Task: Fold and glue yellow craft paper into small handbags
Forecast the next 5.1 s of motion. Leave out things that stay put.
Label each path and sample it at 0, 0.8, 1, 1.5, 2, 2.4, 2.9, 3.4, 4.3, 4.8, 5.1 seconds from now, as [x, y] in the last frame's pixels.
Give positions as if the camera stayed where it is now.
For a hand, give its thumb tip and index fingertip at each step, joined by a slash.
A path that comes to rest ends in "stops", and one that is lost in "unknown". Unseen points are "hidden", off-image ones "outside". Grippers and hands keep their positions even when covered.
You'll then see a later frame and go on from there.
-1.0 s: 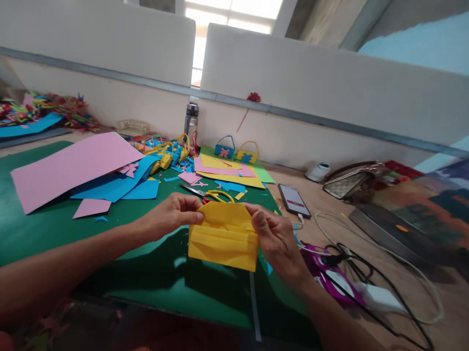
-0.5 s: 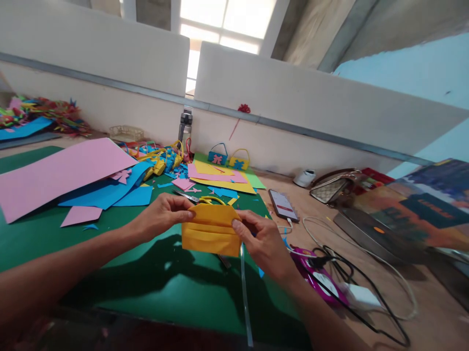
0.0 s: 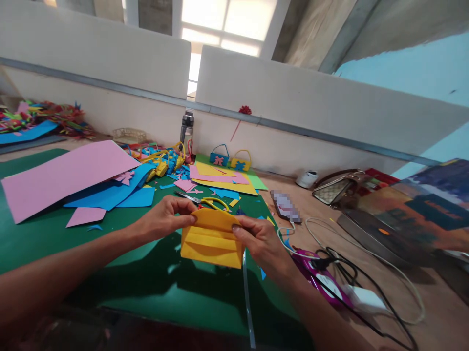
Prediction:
yellow folded paper handbag: [213, 238] [216, 244] [213, 245] [207, 251] [212, 246] [212, 241] [209, 240] [208, 241] [202, 255] stops
left hand: [198, 220]/[200, 220] [196, 219]/[197, 223] [202, 221]/[195, 223] [205, 238]/[203, 239] [202, 231]/[196, 236] [204, 235]/[202, 242] [201, 235]/[198, 240] [199, 234]/[191, 244] [196, 246]/[189, 258] [193, 243]/[191, 256] [203, 244]/[203, 252]
right hand: [230, 226]/[217, 221] [240, 231]/[228, 235] [235, 232]/[224, 238] [225, 238]/[213, 247] [233, 232]/[218, 226] [233, 232]/[216, 225] [236, 231]/[222, 230] [214, 249]/[210, 231] [210, 251]/[209, 253] [210, 250]/[211, 261] [210, 247]/[211, 256]

